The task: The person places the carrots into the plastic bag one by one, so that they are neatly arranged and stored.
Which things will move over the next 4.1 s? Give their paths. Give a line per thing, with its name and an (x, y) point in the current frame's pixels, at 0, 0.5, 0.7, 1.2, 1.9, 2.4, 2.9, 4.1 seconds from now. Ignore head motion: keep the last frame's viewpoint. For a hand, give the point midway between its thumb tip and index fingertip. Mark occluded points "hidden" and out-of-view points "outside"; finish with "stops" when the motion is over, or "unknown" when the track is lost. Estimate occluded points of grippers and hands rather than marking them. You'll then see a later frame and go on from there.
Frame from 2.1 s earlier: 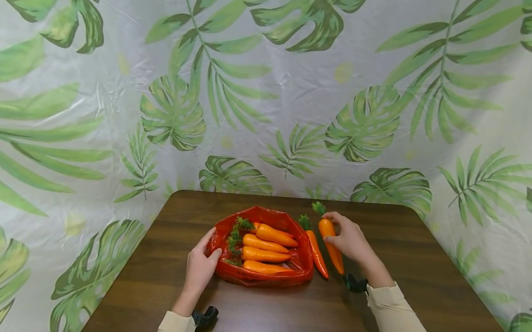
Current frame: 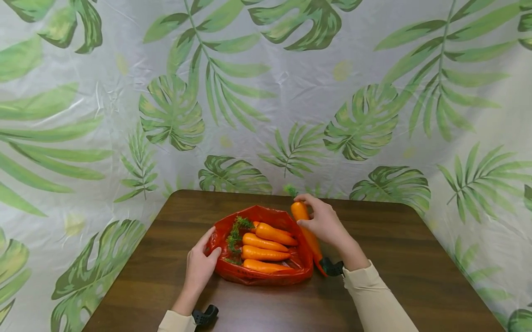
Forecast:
large orange carrot: (306, 230) (296, 230) (289, 228) (279, 231) (270, 234) (268, 242) (266, 244) (274, 246)
right hand: (298, 211) (286, 212) (281, 214) (271, 221) (266, 231) (267, 238) (265, 240) (272, 228)

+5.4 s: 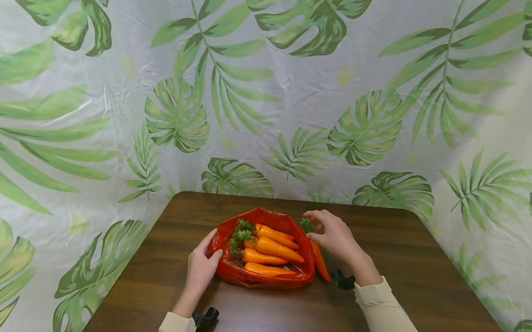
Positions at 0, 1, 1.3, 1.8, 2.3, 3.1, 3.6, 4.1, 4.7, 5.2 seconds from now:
smaller dark orange carrot: (319, 258) (319, 255) (320, 256) (319, 257) (322, 256) (323, 250) (323, 243) (320, 234) (314, 230) (302, 229)
right hand: (308, 225) (315, 236) (314, 238) (313, 242) (313, 243) (317, 237) (319, 229) (315, 222) (306, 218) (295, 220)

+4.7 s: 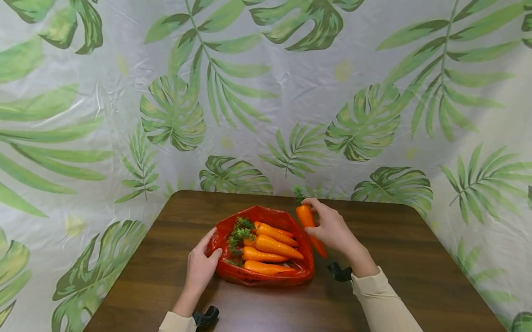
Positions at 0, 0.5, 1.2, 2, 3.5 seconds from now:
smaller dark orange carrot: (311, 229) (299, 228) (281, 234) (271, 251) (268, 260)
right hand: (305, 215) (294, 217) (278, 231) (271, 249) (268, 257)

